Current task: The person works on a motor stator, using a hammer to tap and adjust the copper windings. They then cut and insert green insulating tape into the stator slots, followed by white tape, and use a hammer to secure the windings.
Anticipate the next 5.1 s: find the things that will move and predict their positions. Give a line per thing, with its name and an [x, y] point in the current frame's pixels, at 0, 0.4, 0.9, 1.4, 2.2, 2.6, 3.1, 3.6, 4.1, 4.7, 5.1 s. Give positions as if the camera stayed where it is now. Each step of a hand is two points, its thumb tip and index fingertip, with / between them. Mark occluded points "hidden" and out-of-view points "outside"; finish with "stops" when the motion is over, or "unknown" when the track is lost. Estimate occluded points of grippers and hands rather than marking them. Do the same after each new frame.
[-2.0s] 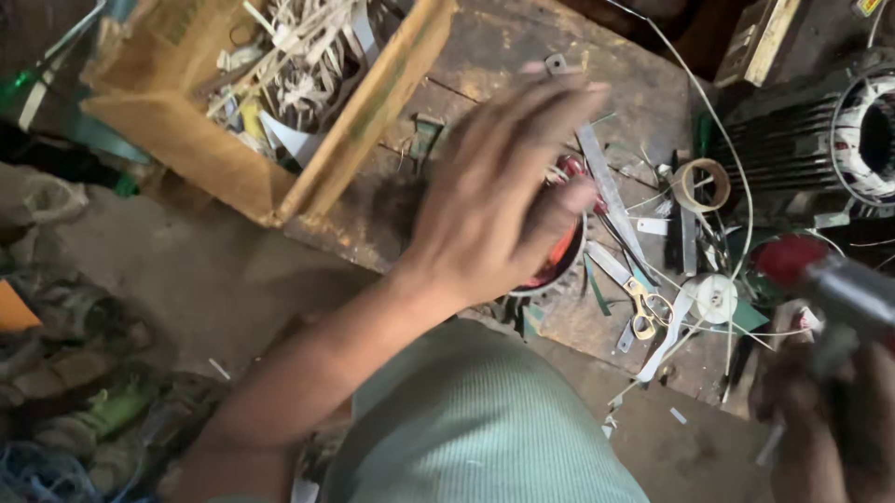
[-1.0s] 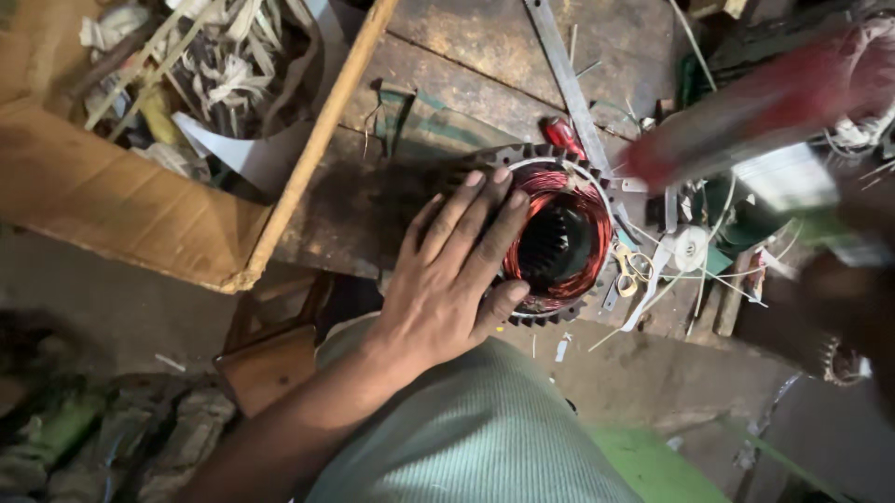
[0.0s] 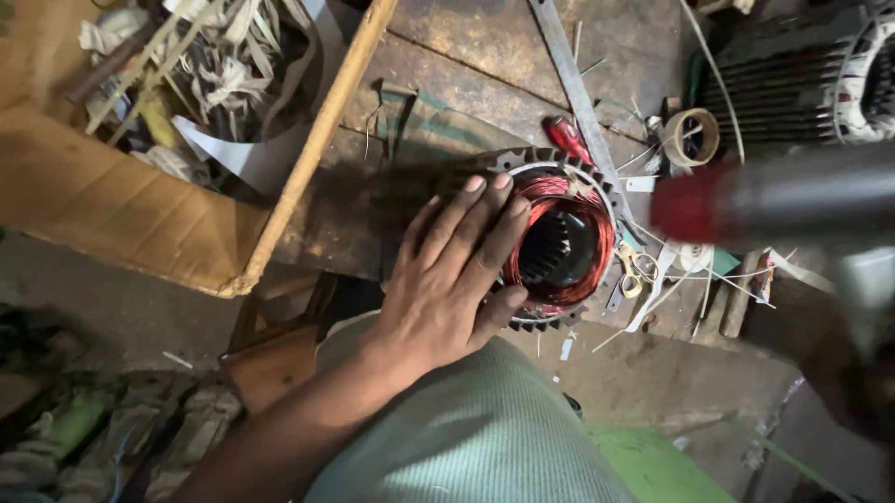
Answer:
red-tipped mallet: [846, 258] [816, 340] [654, 231] [630, 272] [508, 330] [581, 378] [755, 259] [613, 195] [614, 183] stops
left hand: [522, 288]/[517, 202] [518, 285]/[514, 199] [520, 288]/[521, 200] [513, 292]/[505, 195] [503, 287]/[528, 232] [496, 285]/[500, 197] [553, 314]/[575, 176] [595, 278]/[633, 69] [576, 222]/[592, 54] [506, 282]/[532, 251] [502, 277]/[505, 269]
right hand: [709, 343]/[706, 265] [715, 356]/[694, 288] [752, 319]/[702, 267] [630, 347]/[637, 295] [575, 409]/[559, 350] [623, 424]/[634, 368] [721, 328]/[776, 297] [628, 232]/[647, 193] [701, 153]/[710, 77] [508, 339]/[556, 277] [481, 318]/[519, 285]

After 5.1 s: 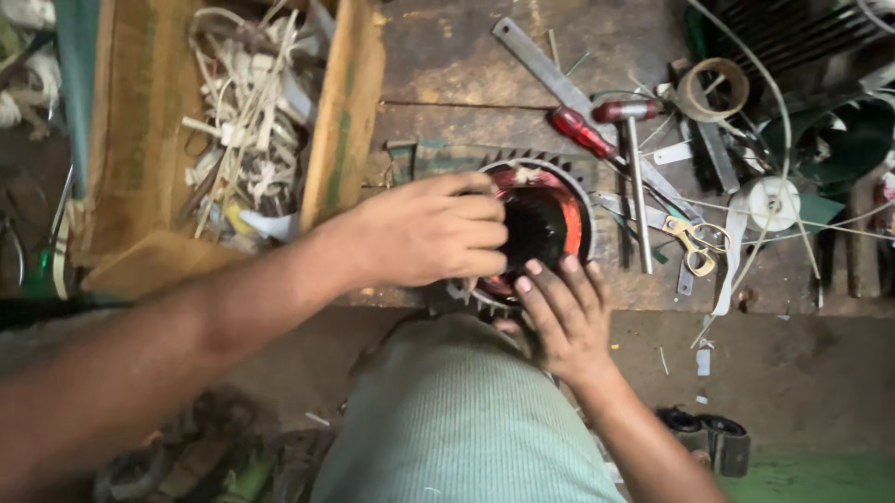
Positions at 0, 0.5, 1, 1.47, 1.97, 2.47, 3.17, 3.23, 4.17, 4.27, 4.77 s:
white tape roll: [772, 204] [772, 204] [772, 204] [783, 208] [797, 195] outside hidden hidden hidden hidden [553, 372]
strip of white tape: hidden hidden hidden hidden hidden hidden [424, 372] [411, 380] [411, 464] [470, 440] [435, 409]
left hand: [479, 266]/[482, 259] [490, 258]/[511, 246] [508, 281]/[543, 253] [607, 372]/[622, 322] [620, 401]/[617, 368] [878, 433]/outside [112, 449]/[100, 437] [45, 476]/[15, 476] [139, 448]/[131, 438] [303, 421]/[310, 392] [547, 374]/[532, 344]
right hand: [498, 314]/[521, 276] [528, 308]/[530, 256] [736, 214]/[723, 195] [810, 196]/[784, 162] [808, 208]/[796, 165] outside [806, 293]/[843, 241] unknown

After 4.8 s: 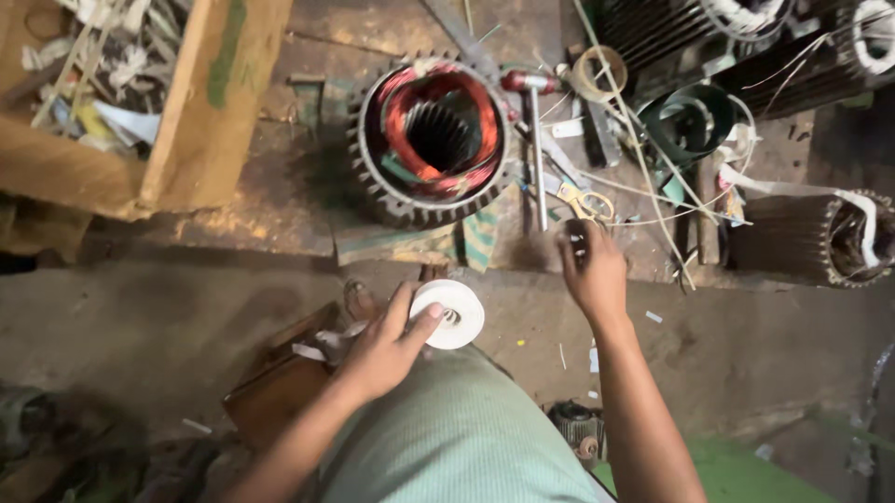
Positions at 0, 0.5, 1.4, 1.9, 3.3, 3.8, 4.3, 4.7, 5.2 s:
white tape roll: [447, 314] [534, 233] [606, 207] hidden [587, 213] stops
strip of white tape: [319, 351] hidden hidden [630, 201] [177, 193] outside [218, 206] outside outside
gold-handled scissors: [573, 198] [573, 198] [624, 275] [639, 244] hidden [626, 215] stops
cardboard box of scraps: [119, 91] [119, 91] [119, 91] [119, 91] outside outside outside outside hidden
left hand: [440, 311]/[429, 288] [547, 216]/[523, 203] [626, 177]/[618, 152] [639, 198]/[624, 199] [70, 123]/[117, 136] outside [109, 68]/[113, 40] outside outside
right hand: [557, 243]/[559, 221] [609, 217]/[603, 181] [681, 286]/[622, 307] [709, 259]/[638, 283] unknown

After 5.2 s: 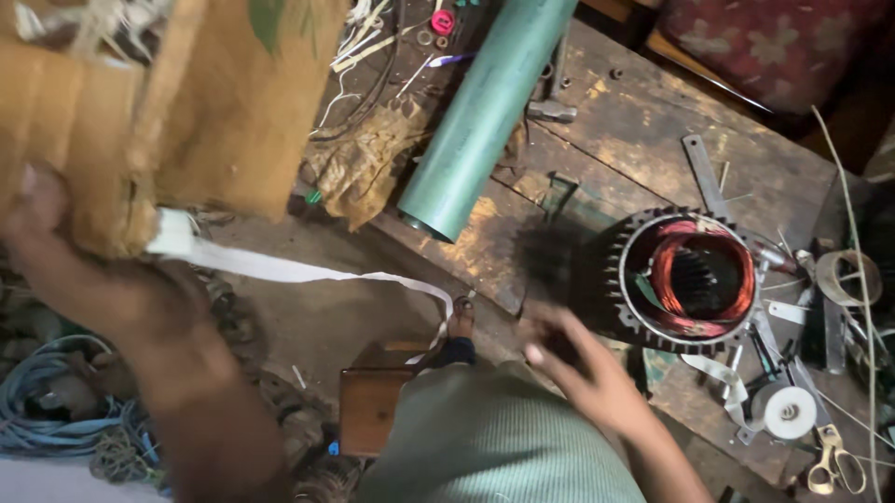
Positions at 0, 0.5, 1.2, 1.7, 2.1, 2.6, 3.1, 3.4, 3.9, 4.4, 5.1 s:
strip of white tape: [308, 271] [310, 250] [379, 229] [383, 250] [417, 316] [493, 378] [509, 385] [505, 398] [504, 412] [697, 426] [690, 423]
cardboard box of scraps: [154, 98] [196, 110] [368, 77] [359, 89] [396, 115] stops
green insulation sheet roll: [487, 112] [413, 95] [243, 101] hidden hidden hidden hidden hidden hidden hidden hidden
flat dark metal file: [834, 333] [834, 333] [834, 333] [834, 333] [834, 333] [829, 324] [770, 312] [770, 331] stops
wire needle with white tape remnant: hidden hidden hidden hidden hidden hidden [825, 324] [822, 324] outside outside [762, 454]
left hand: [50, 210]/[75, 168] [148, 237]/[144, 223] [283, 93]/[299, 83] [308, 169]/[323, 171] [400, 246]/[413, 262] [476, 333]/[478, 311] [493, 336]/[482, 332] [485, 351]/[476, 351] [494, 365]/[481, 350] [731, 420]/[731, 392] [702, 403]/[712, 394]
right hand: [533, 357]/[536, 316] [379, 198]/[392, 127] [603, 398]/[601, 357] [670, 431]/[678, 393] [734, 449]/[741, 420] [826, 349]/[861, 324] [766, 363]/[782, 349] [808, 337]/[817, 329] outside outside outside

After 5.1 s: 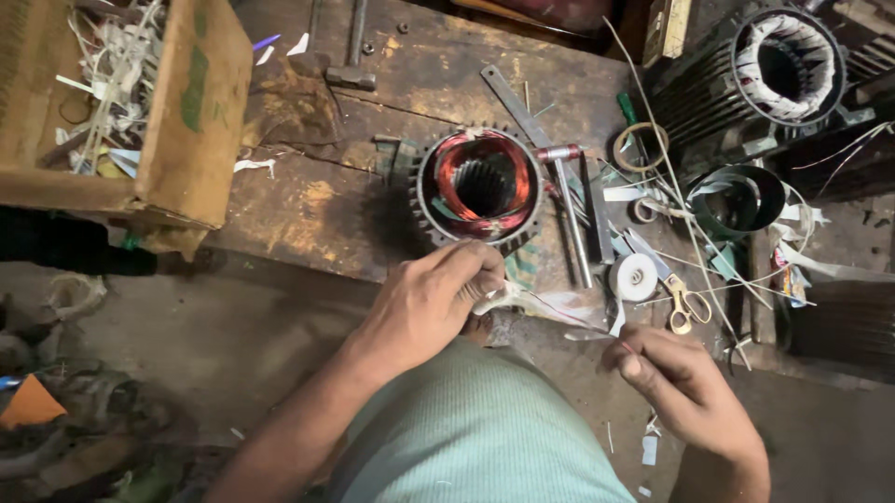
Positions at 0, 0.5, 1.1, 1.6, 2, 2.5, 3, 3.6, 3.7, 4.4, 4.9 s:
strip of white tape: [482, 305] [409, 322] [390, 303] [371, 318] [341, 349] [332, 358] [368, 298] [404, 315] [431, 309] [548, 288] [578, 292]
wire needle with white tape remnant: [552, 307] [468, 381] [518, 373] [489, 381] [410, 472] [391, 494] [481, 408] [541, 375] [572, 331] [602, 294] [635, 310]
left hand: [487, 284]/[492, 272] [469, 399]/[441, 388] [446, 398]/[428, 348] [460, 383]/[458, 371] [390, 480]/[336, 439] outside/[300, 466] [412, 408]/[422, 350] [543, 368]/[547, 357] [555, 330]/[547, 320] [592, 281]/[576, 277] [618, 288]/[613, 278]
right hand: [644, 358]/[630, 358] [659, 379]/[614, 407] outside outside outside outside outside [742, 425]/[669, 437] [733, 374]/[670, 376] [601, 302]/[597, 301] [645, 300]/[625, 307]

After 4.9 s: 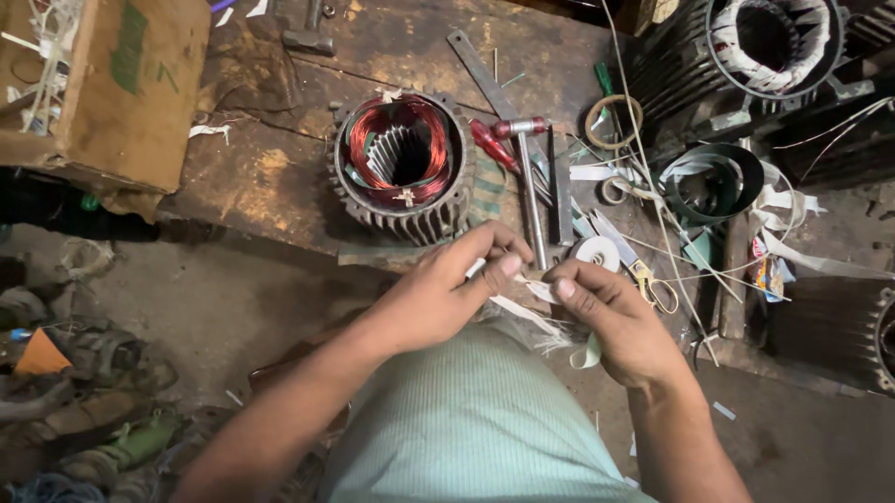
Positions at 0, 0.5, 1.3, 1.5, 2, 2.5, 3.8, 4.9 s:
strip of white tape: [478, 268] [524, 297] [527, 339] [538, 347] [587, 413] [582, 412] [439, 356] [342, 375]
wire needle with white tape remnant: [538, 291] [575, 301] [570, 342] [563, 352] [597, 418] [615, 417] [564, 492] hidden
left hand: [516, 265]/[520, 255] [557, 317]/[557, 286] [556, 365]/[541, 332] [549, 373]/[540, 337] [575, 449]/[578, 400] [566, 436]/[562, 404] [529, 485]/[526, 445] [276, 369]/[294, 365]
right hand: [566, 282]/[549, 289] [593, 299]/[585, 306] [585, 344]/[593, 338] [577, 355]/[584, 352] [604, 417]/[612, 408] [603, 424]/[607, 410] unknown

